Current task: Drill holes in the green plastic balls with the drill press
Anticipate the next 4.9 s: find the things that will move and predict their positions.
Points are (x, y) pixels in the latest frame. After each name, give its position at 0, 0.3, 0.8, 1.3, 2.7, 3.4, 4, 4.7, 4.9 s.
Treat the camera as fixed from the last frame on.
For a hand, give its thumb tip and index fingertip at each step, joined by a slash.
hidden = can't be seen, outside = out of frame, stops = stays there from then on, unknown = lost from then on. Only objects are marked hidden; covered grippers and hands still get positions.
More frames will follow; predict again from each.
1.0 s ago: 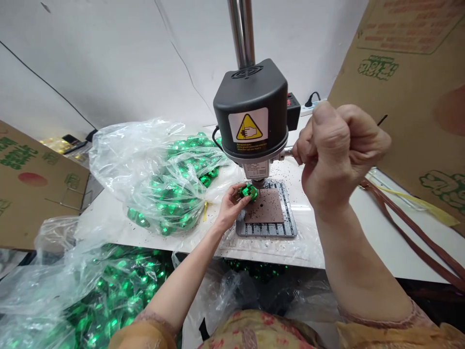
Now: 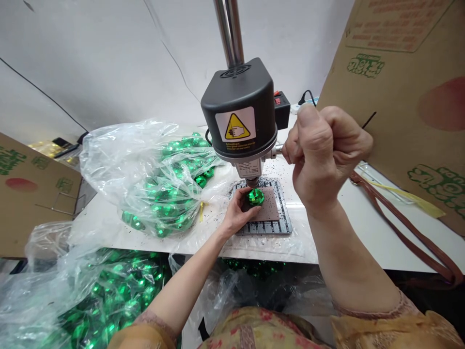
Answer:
shiny green plastic ball: (256, 198) (258, 199) (257, 200) (258, 200) (275, 279) hidden hidden hidden hidden
shiny green plastic ball: hidden hidden hidden hidden hidden hidden (216, 173) (265, 188) (272, 183)
drill press feed lever with red grip: (294, 147) (294, 146) (293, 155) (293, 161) (291, 154) (289, 154) (290, 154) (295, 155) (295, 154)
left hand: (261, 206)/(252, 190) (264, 204)/(254, 191) (264, 207)/(254, 192) (263, 207)/(254, 193) (278, 288)/(277, 277) (211, 174)/(215, 171) (221, 172)/(219, 167) (245, 194)/(243, 192) (226, 196)/(227, 198)
right hand: (298, 118)/(293, 150) (299, 104)/(309, 156) (298, 127)/(311, 171) (296, 159)/(312, 189) (298, 125)/(317, 167) (297, 126)/(319, 170) (300, 129)/(315, 173) (301, 133)/(320, 171) (300, 132)/(321, 170)

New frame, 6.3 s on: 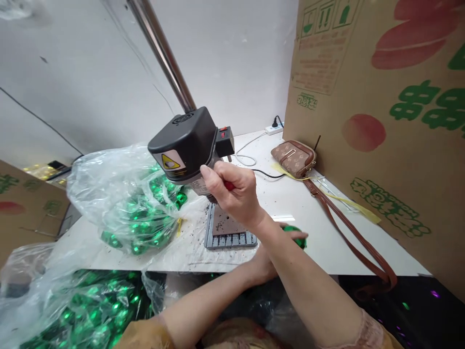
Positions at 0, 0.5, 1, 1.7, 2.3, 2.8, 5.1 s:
shiny green plastic ball: (294, 238) (196, 240) (197, 221) (211, 221) (210, 219) (209, 217) hidden
drill press feed lever with red grip: (220, 181) (219, 184) (214, 183) (214, 183) (211, 173) (212, 188) (205, 179)
left hand: (302, 253)/(302, 234) (198, 222)/(203, 214) (211, 212)/(211, 204) (229, 219)/(223, 206) (232, 220)/(226, 207) (232, 221)/(226, 208) (182, 205)/(191, 202)
right hand: (201, 169)/(228, 191) (202, 168)/(229, 193) (204, 166)/(225, 193) (205, 167)/(224, 195) (199, 141)/(219, 172) (209, 175)/(232, 201) (201, 155)/(222, 181)

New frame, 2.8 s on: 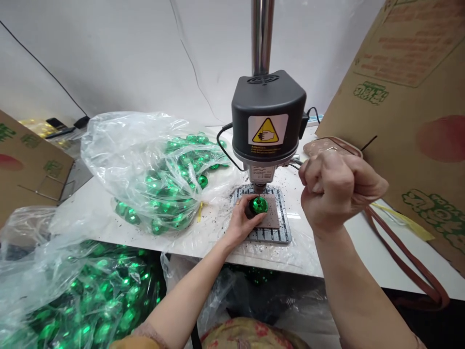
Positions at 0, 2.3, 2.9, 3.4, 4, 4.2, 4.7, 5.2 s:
shiny green plastic ball: hidden hidden (225, 187) (250, 199) (254, 202) (255, 202) (256, 205) (260, 206)
drill press feed lever with red grip: (307, 172) (304, 158) (307, 157) (312, 160) (312, 159) (313, 159) (312, 144) (311, 149)
left hand: (265, 212)/(258, 197) (208, 187)/(217, 185) (227, 187)/(223, 178) (253, 204)/(248, 190) (260, 207)/(252, 194) (261, 209)/(254, 194) (263, 212)/(255, 195) (266, 213)/(258, 197)
right hand: (326, 153)/(330, 192) (333, 120)/(329, 164) (333, 125)/(324, 170) (333, 126)/(333, 172) (336, 128)/(332, 170) (332, 120)/(335, 169) (330, 65)/(329, 126) (326, 92)/(331, 142)

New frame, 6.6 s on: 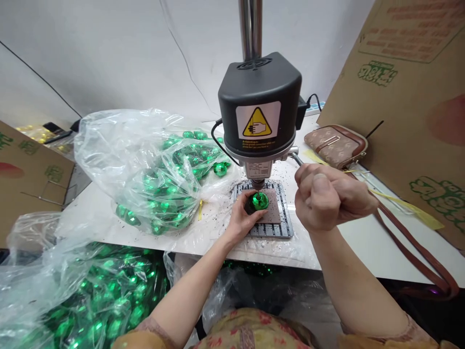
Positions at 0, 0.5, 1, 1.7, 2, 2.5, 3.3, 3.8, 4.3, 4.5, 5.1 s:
shiny green plastic ball: (259, 202) (254, 222) hidden hidden hidden hidden hidden hidden hidden hidden hidden
shiny green plastic ball: (221, 169) (221, 169) (221, 169) (223, 169) (244, 192) (258, 197) (263, 202) (263, 201) (263, 201) (263, 202) hidden
drill press feed lever with red grip: (305, 171) (311, 152) (308, 153) (310, 151) (312, 152) (314, 152) (313, 159) (307, 167) (306, 171) (308, 168) (312, 149)
left hand: (267, 209)/(256, 193) (264, 234)/(251, 216) (250, 287)/(261, 281) (225, 165)/(222, 163) (241, 191)/(236, 183) (257, 203)/(250, 188) (266, 210)/(256, 193) (266, 211)/(256, 194) (266, 211)/(256, 194) (266, 211)/(257, 194) (258, 291)/(266, 279)
right hand: (308, 182)/(327, 207) (330, 99)/(338, 153) (334, 105)/(335, 160) (333, 113)/(333, 168) (336, 114)/(337, 167) (336, 119)/(325, 162) (328, 130)/(333, 176) (315, 167)/(329, 198) (306, 183)/(326, 208) (315, 169)/(330, 202) (330, 104)/(338, 154)

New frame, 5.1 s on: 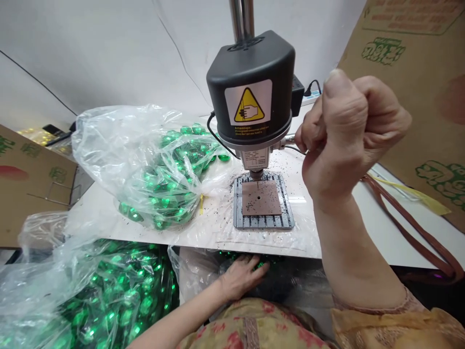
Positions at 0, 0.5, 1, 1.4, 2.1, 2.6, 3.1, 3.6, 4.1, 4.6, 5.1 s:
shiny green plastic ball: (224, 157) (224, 157) (223, 158) (239, 184) (260, 187) (263, 191) (263, 190) (260, 191) (259, 191) (258, 193) (239, 205)
drill press feed lever with red grip: (307, 134) (302, 137) (304, 133) (308, 137) (316, 135) (312, 137) (309, 144) (303, 153) (301, 157) (307, 146) (303, 123)
left hand: (261, 281)/(269, 269) (218, 165)/(222, 167) (223, 154)/(223, 153) (242, 192)/(236, 179) (256, 195)/(251, 181) (263, 200)/(259, 184) (265, 200)/(259, 183) (266, 200)/(259, 184) (266, 200)/(259, 184) (265, 201)/(258, 183) (255, 205)/(246, 192)
right hand: (325, 82)/(334, 137) (326, 89)/(328, 150) (326, 92)/(334, 150) (328, 98)/(338, 155) (334, 96)/(329, 151) (331, 104)/(311, 145) (322, 121)/(327, 167) (310, 155)/(331, 185) (303, 167)/(328, 192) (320, 117)/(330, 167) (317, 44)/(327, 104)

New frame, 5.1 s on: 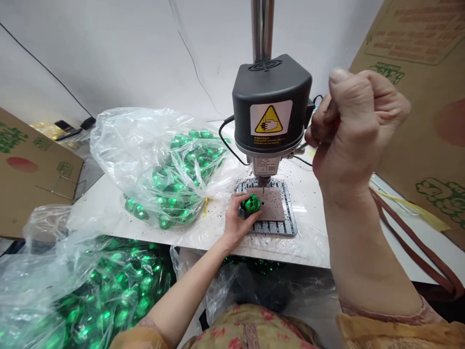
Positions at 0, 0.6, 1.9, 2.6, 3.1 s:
shiny green plastic ball: hidden hidden (226, 168) (256, 191) (260, 195)
drill press feed lever with red grip: (315, 135) (315, 137) (318, 131) (326, 133) (325, 133)
left hand: (260, 209)/(252, 195) (261, 284)/(265, 263) (232, 166)/(230, 161) (257, 191)/(257, 186) (263, 201)/(257, 185)
right hand: (332, 70)/(338, 120) (341, 67)/(344, 118) (341, 68)/(334, 124) (351, 53)/(339, 123) (343, 71)/(344, 127)

